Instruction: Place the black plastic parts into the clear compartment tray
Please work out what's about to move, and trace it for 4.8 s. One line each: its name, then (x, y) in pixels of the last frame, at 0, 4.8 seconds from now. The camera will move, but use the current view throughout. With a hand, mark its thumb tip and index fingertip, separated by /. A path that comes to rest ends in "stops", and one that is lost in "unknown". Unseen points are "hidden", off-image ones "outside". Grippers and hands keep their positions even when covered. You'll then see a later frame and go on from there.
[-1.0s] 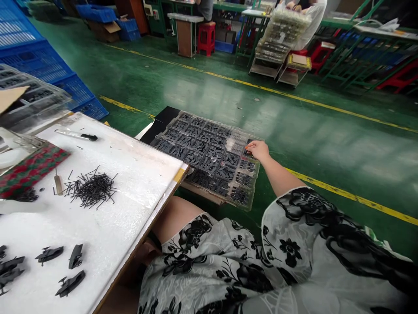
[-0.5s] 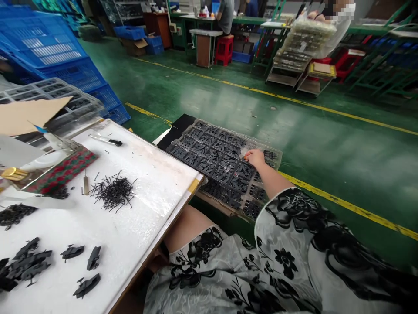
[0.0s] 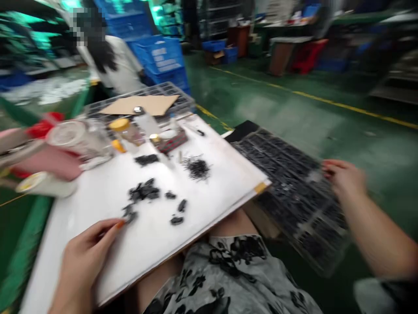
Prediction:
right hand: (323, 166)/(321, 163) (312, 193)/(304, 191)

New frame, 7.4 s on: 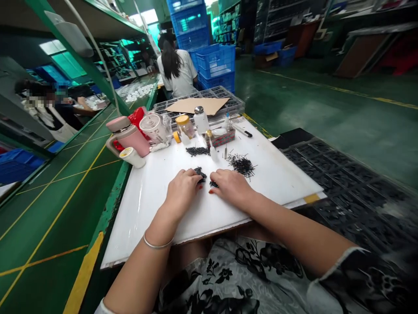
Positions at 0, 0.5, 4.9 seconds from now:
right hand: (211, 189)/(212, 182) (224, 180)/(218, 181) outside

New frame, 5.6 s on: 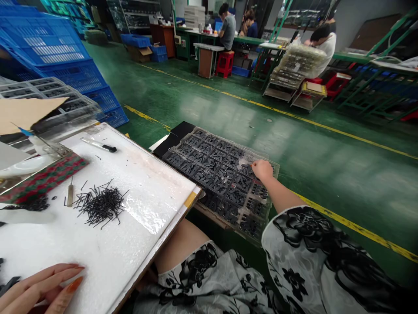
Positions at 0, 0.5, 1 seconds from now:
right hand: (250, 164)/(253, 166) (176, 170)/(175, 168) outside

